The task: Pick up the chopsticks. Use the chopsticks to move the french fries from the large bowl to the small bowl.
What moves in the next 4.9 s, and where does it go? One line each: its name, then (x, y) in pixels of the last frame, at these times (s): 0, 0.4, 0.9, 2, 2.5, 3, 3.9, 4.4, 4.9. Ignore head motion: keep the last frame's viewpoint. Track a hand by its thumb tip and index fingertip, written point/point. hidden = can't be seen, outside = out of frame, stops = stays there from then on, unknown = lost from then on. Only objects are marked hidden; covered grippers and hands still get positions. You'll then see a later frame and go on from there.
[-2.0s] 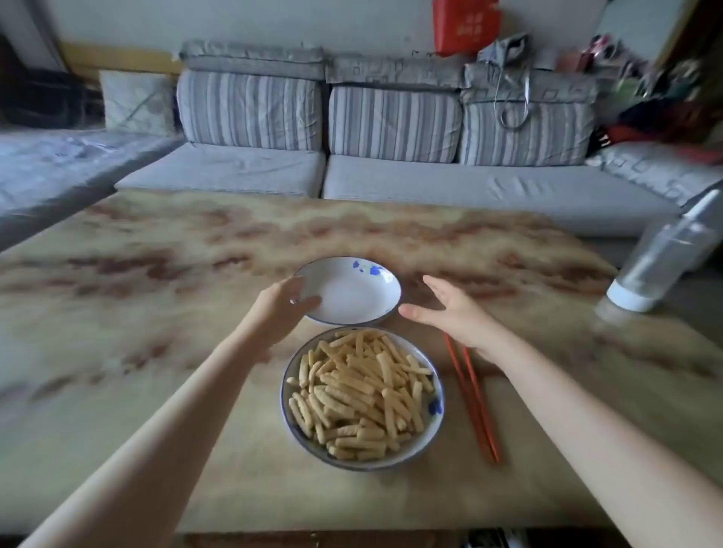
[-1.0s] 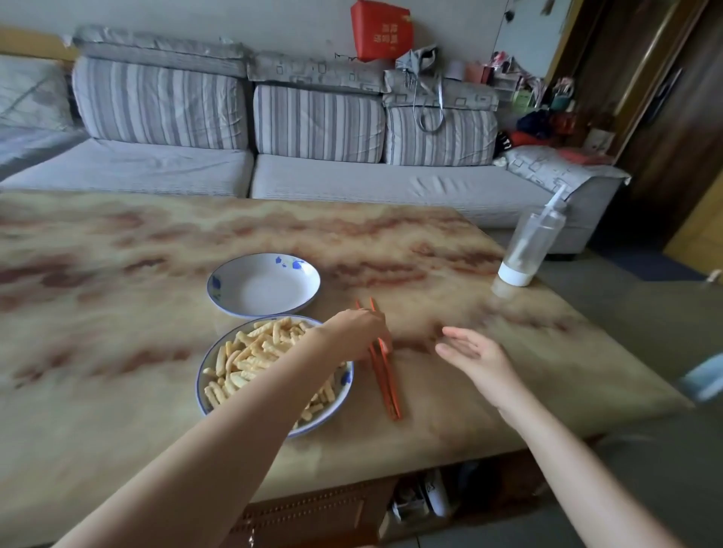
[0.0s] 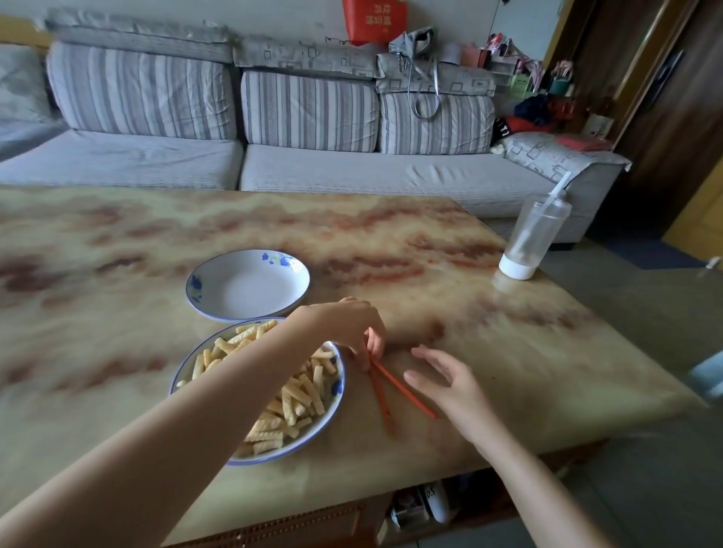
pair of orange chopsticks: (378, 368) (378, 366) (393, 309) (295, 283) (280, 291) (280, 296) (354, 297) (352, 303) (345, 266)
thin french fry: hidden hidden hidden hidden hidden hidden hidden (249, 368) (249, 289)
left hand: (368, 368)/(377, 358) (372, 366)/(377, 356) (387, 320)/(391, 309) (293, 293)/(301, 293) (288, 298)/(293, 301) (286, 302)/(292, 305) (192, 355)/(205, 339) stops
right hand: (402, 375)/(406, 350) (403, 372)/(408, 348) (415, 332)/(422, 316) (318, 236)/(310, 256) (296, 236)/(295, 280) (300, 245)/(296, 288) (380, 259)/(361, 288) (377, 265)/(361, 294) (373, 252)/(360, 261)

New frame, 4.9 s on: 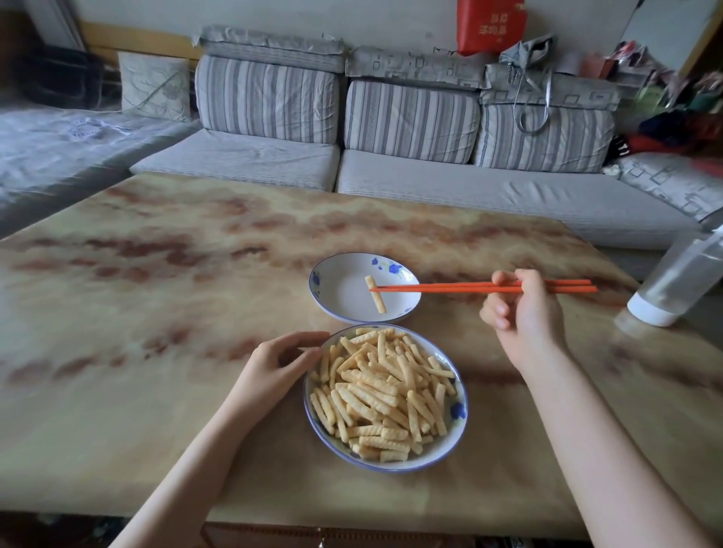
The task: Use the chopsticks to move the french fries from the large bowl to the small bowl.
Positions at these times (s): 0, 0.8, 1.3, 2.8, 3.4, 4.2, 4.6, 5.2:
pair of orange chopsticks: (486, 287) (452, 273) (465, 303) (462, 282) (469, 297) (449, 297) (444, 304) (466, 293)
thin french fry: (375, 294) (350, 290) stops
short french fry: hidden hidden (349, 345) (371, 297) stops
crinkle-cut french fry: hidden hidden hidden hidden (356, 341) (351, 339) (350, 339) (371, 300)
left hand: (318, 350)/(330, 336) (317, 350)/(330, 336) (318, 350)/(330, 336) (319, 292)/(317, 277) (319, 294)/(318, 277) (319, 294)/(317, 272) stops
right hand: (510, 275)/(499, 283) (471, 261)/(453, 269) (487, 272)/(470, 296) (483, 270)/(465, 278) (490, 268)/(475, 289) (471, 265)/(461, 286) (467, 275)/(459, 295) (488, 276)/(471, 289)

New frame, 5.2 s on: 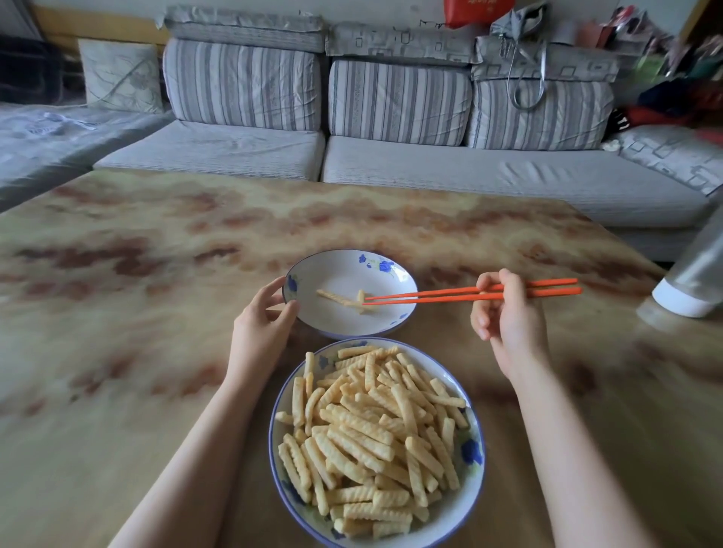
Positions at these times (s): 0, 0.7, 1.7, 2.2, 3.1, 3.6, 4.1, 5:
pair of orange chopsticks: (472, 294) (470, 308) (471, 291) (428, 313) (485, 287) (477, 299) (466, 308) (479, 291)
crinkle-cut french fry: (359, 305) (373, 318) stops
crinkle-cut french fry: hidden (354, 353) (365, 298) (369, 312) stops
crinkle-cut french fry: hidden hidden hidden (315, 372) (366, 289) (371, 306) stops
crinkle-cut french fry: hidden hidden hidden hidden (348, 362) (348, 362) (343, 366) (363, 300)
right hand: (499, 273)/(479, 290) (495, 269)/(478, 299) (501, 267)/(478, 289) (450, 269)/(432, 303) (512, 267)/(494, 285) (507, 263)/(491, 291) (485, 267)/(469, 299) (502, 268)/(481, 288)

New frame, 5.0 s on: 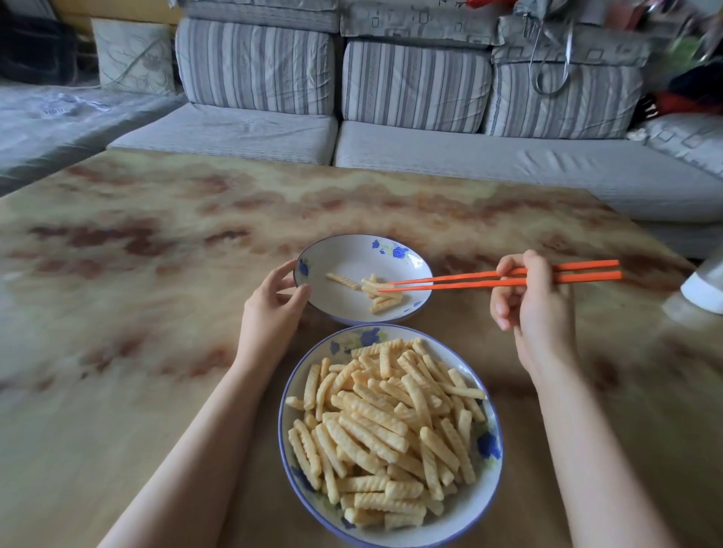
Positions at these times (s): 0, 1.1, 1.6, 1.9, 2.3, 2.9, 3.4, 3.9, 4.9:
pair of orange chopsticks: (499, 279) (498, 295) (511, 275) (493, 275) (484, 267) (530, 286) (527, 295) (492, 261) (516, 309)
crinkle-cut french fry: (368, 350) (368, 352) (377, 285) (380, 282) (369, 268) (377, 269) (377, 269) hidden hidden
crinkle-cut french fry: hidden hidden hidden hidden hidden (383, 347) (386, 341) (377, 275) (387, 290)
right hand: (525, 255)/(502, 275) (517, 252)/(503, 288) (537, 248)/(516, 270) (518, 248)/(494, 270) (510, 244)/(482, 265) (553, 237)/(528, 276) (555, 246)/(531, 287) (519, 240)/(496, 258) (547, 267)/(530, 301)

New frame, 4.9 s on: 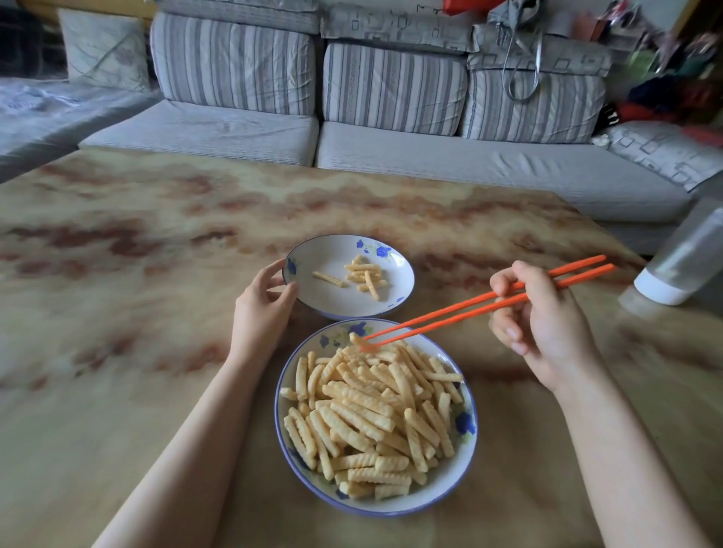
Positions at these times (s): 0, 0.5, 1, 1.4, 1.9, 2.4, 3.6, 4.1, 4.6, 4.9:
pair of orange chopsticks: (488, 302) (464, 257) (464, 259) (501, 282) (485, 293) (455, 247) (489, 302) (493, 283) (449, 265) (477, 287)
crinkle-cut french fry: (361, 342) (357, 268) (346, 276) (346, 276) (346, 276) (346, 276) (346, 276) (346, 276) hidden hidden
crinkle-cut french fry: hidden hidden hidden (357, 350) (352, 341) (347, 261) (352, 272) (352, 272) hidden hidden
crinkle-cut french fry: hidden hidden hidden hidden hidden hidden (346, 355) (348, 319) (337, 285) (330, 287)
right hand: (515, 264)/(500, 294) (487, 239)/(468, 255) (491, 234)/(468, 255) (517, 236)/(492, 275) (506, 251)/(484, 287) (479, 228)/(456, 245) (513, 259)/(495, 295) (530, 248)/(515, 275) (470, 246)/(448, 262) (501, 248)/(480, 279)

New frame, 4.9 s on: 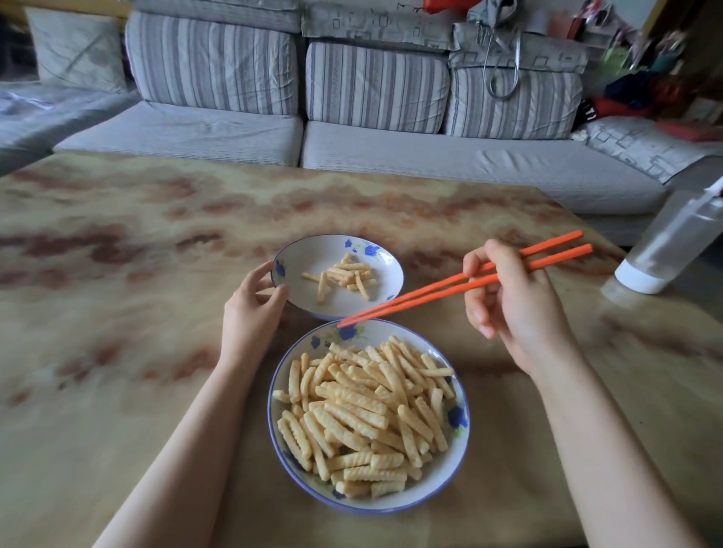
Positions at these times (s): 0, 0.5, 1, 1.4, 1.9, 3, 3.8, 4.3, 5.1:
pair of orange chopsticks: (465, 282) (470, 299) (460, 265) (463, 269) (451, 288) (433, 250) (433, 286) (462, 253) (444, 251)
crinkle-cut french fry: hidden (344, 359) (343, 282) (345, 300) stops
crinkle-cut french fry: hidden hidden (330, 360) (330, 360) (330, 360) (334, 274) (342, 287) hidden hidden
crinkle-cut french fry: hidden hidden hidden hidden hidden hidden (320, 378) (337, 283) (337, 271)
right hand: (488, 243)/(468, 275) (486, 252)/(476, 291) (483, 244)/(464, 261) (487, 243)/(464, 267) (468, 245)/(449, 281) (453, 231)/(432, 248) (441, 232)/(430, 279) (491, 222)/(474, 248) (466, 215)/(445, 244)

